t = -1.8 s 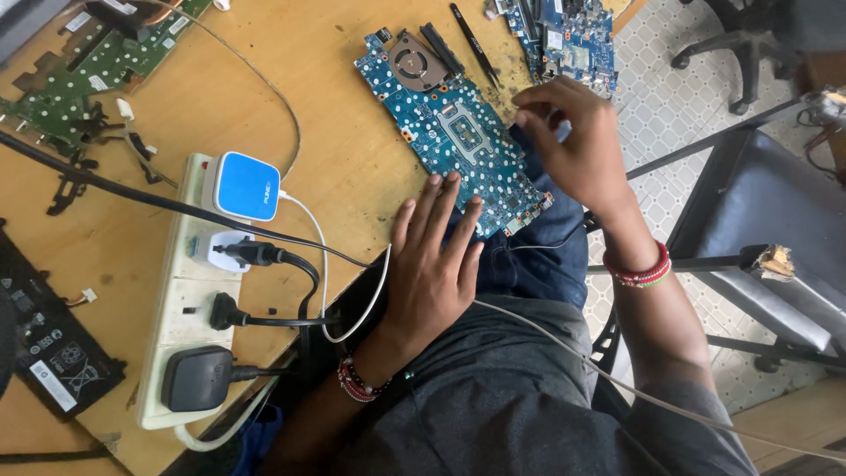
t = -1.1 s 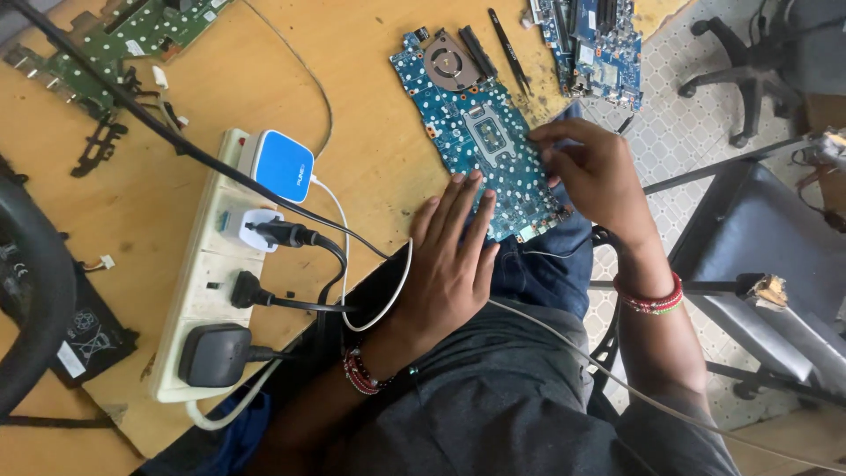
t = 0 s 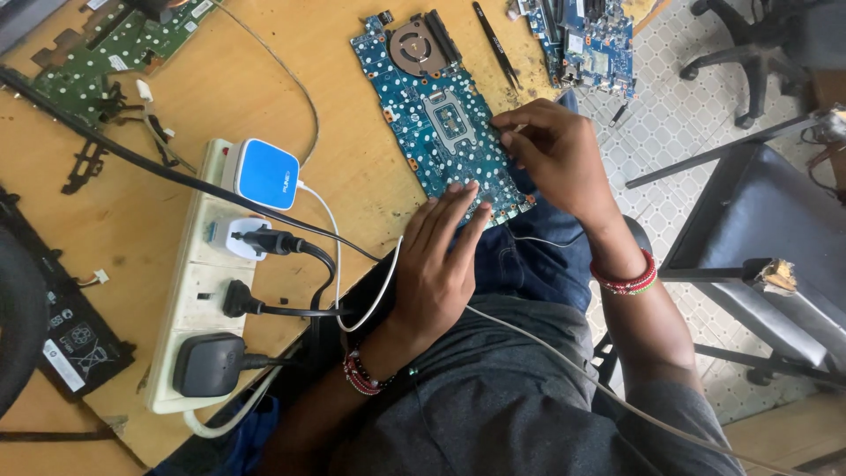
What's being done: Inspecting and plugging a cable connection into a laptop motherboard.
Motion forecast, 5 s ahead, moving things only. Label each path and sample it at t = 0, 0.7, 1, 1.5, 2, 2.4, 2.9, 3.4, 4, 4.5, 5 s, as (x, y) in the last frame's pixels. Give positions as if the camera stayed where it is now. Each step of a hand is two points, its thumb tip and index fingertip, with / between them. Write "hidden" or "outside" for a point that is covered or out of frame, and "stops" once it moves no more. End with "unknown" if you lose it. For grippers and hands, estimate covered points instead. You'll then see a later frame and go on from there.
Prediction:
blue laptop motherboard with cooling fan: (443, 123) (424, 113) (420, 111) (428, 97) (428, 97) (428, 97) (428, 97) (439, 87) (438, 91) stops
short black connector cable: hidden hidden hidden hidden hidden (512, 191) (495, 189) (513, 165) (508, 159) stops
left hand: (470, 236)/(485, 200) (458, 226)/(475, 202) (457, 224)/(474, 200) (481, 253)/(488, 241) (499, 364)/(476, 373) (517, 376)/(531, 367) (485, 210)/(484, 209) (486, 191)/(496, 183) (496, 190)/(503, 171) (498, 195)/(500, 171) (498, 203)/(499, 174)
right hand: (507, 138)/(495, 121) (488, 128)/(481, 112) (487, 128)/(479, 113) (526, 146)/(528, 131) (529, 179)/(531, 168) (514, 194)/(511, 179) (497, 211)/(493, 200) (507, 199)/(510, 190) (520, 182)/(527, 161) (528, 176)/(529, 158) (526, 175)/(528, 159)

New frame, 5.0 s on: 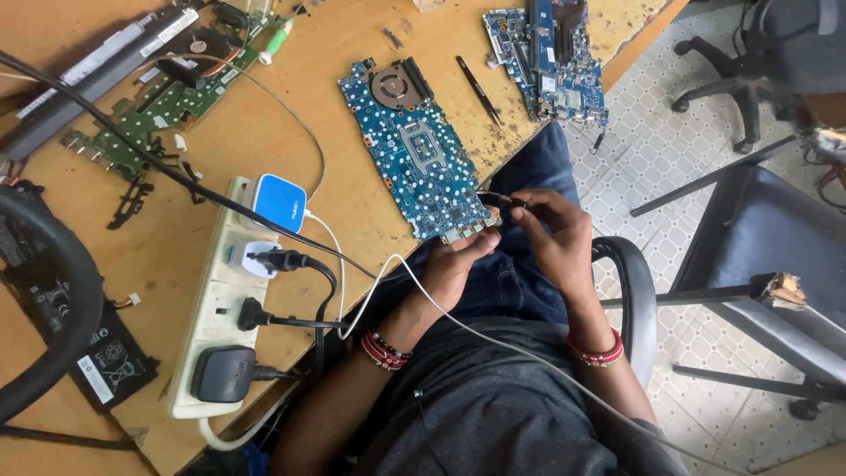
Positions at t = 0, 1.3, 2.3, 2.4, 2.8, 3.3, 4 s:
right hand: (516, 213)/(516, 199) (517, 218)/(518, 203) (508, 240)/(504, 202) stops

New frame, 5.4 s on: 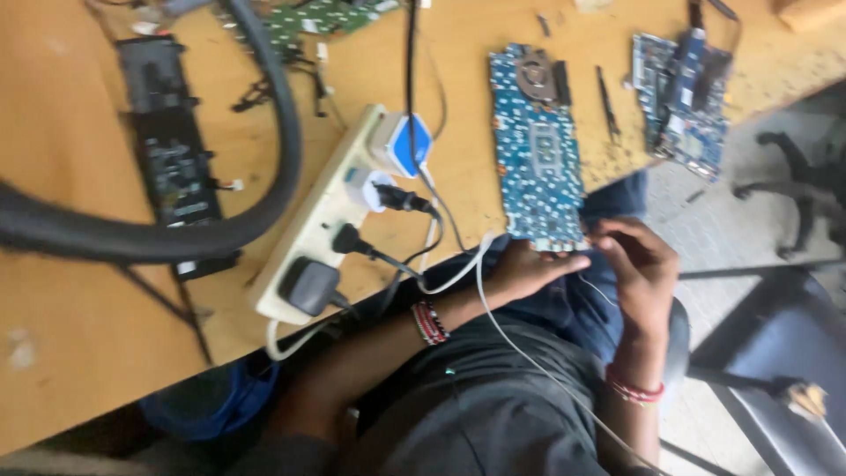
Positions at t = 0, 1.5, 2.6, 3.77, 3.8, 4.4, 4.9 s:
blue laptop motherboard with cooling fan: (538, 151) (522, 153) (518, 155) (516, 152) stops
left hand: (586, 263)/(583, 240) (575, 261)/(573, 232) (574, 264)/(570, 236) (569, 262)/(566, 242) (569, 262)/(566, 241) (563, 254)/(563, 243) (559, 245)/(560, 237)
right hand: (601, 242)/(602, 229) (590, 233)/(589, 221) (578, 241)/(586, 233) (580, 244)/(582, 230) (580, 244)/(582, 230) (581, 244)/(582, 229) (591, 239)/(594, 226)

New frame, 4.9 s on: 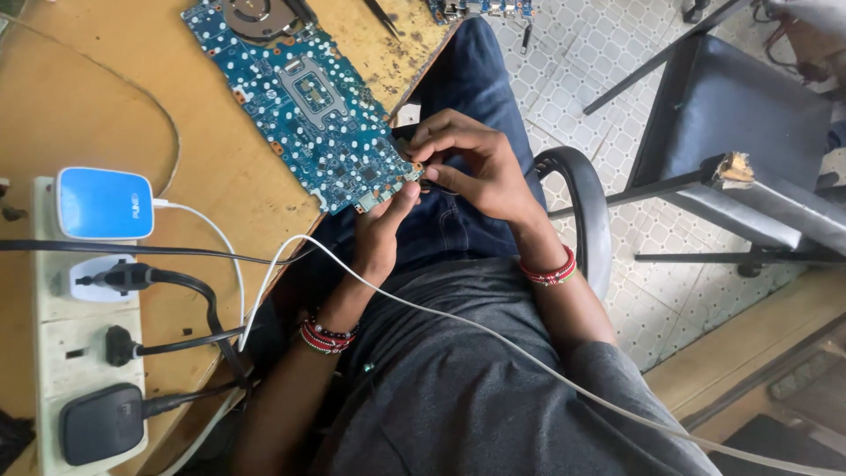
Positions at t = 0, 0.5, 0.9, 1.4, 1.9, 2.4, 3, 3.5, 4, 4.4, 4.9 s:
blue laptop motherboard with cooling fan: (303, 98) (304, 98) (303, 106) (310, 112) (312, 113) (312, 116) (308, 115) (312, 113) (316, 112) (304, 108) (301, 98)
short black connector cable: (404, 149) (407, 155) (403, 162) stops
left hand: (410, 187)/(414, 173) (408, 186)/(415, 170) (413, 196)/(419, 174) (417, 200)/(419, 183) (414, 201)/(423, 184) (410, 201)/(421, 185) (410, 199)/(419, 183) (411, 199)/(419, 182) (415, 197)/(422, 182) (407, 199)/(413, 186) (376, 191)/(376, 162)
right hand: (426, 173)/(419, 160) (430, 176)/(420, 164) (420, 186)/(410, 171) (422, 166)/(394, 126) (410, 137)/(372, 116) (401, 136)/(370, 123) (390, 143)/(364, 123) (409, 150)/(382, 119) (435, 149)/(418, 121) (435, 150)/(424, 130) (431, 147)/(425, 132)

